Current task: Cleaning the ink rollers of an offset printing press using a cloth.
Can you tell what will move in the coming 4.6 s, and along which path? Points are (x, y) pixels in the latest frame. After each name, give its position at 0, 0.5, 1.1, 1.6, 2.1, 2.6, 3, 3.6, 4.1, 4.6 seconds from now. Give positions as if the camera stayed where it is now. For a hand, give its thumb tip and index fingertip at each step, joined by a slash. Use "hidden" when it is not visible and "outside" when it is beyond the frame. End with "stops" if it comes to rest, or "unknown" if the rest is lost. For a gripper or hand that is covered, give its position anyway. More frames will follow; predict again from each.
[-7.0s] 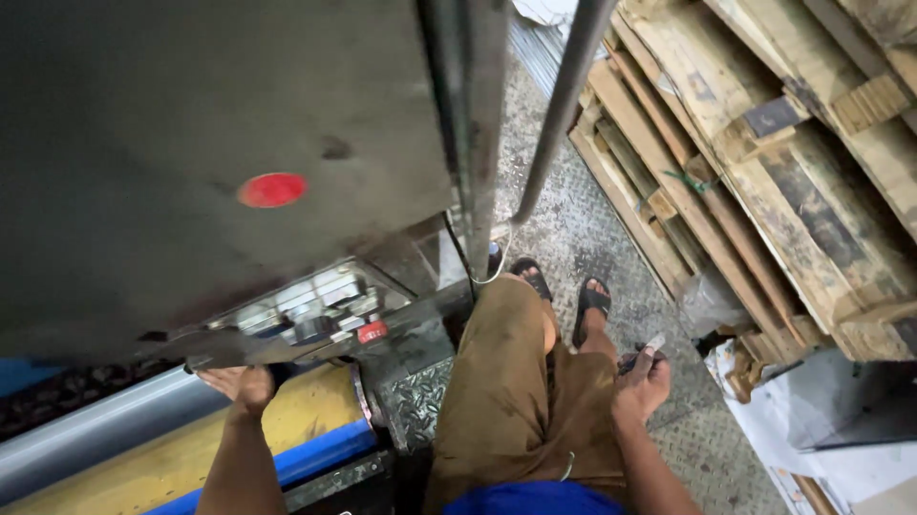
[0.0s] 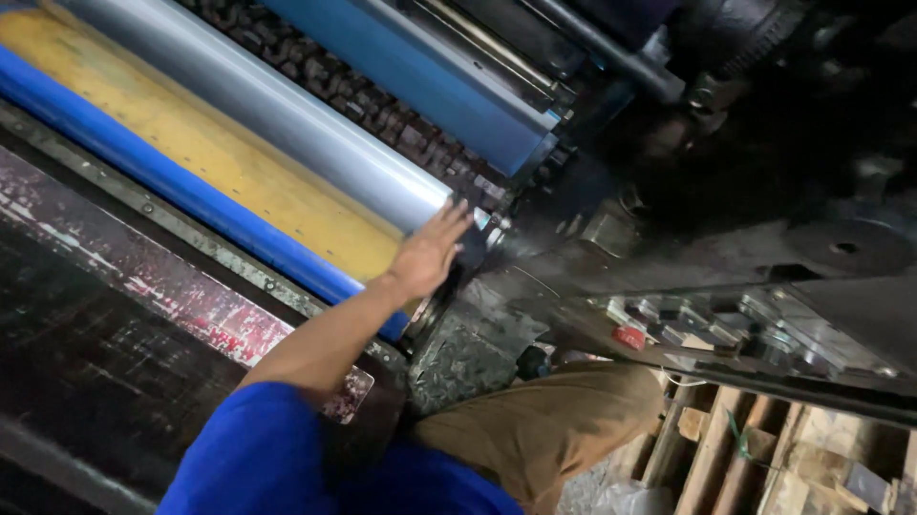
dark cleaning cloth: (467, 243) (472, 306) (452, 368) stops
small grey scraper piece: hidden hidden (545, 422) (528, 411) (543, 379) (524, 380) stops
left hand: (454, 244)/(466, 212) (465, 329)/(463, 305) (533, 401)/(546, 394) (507, 358)/(511, 360) (469, 202)/(470, 197) (474, 207)/(474, 205) (472, 213)/(471, 208) (469, 213)/(466, 211) stops

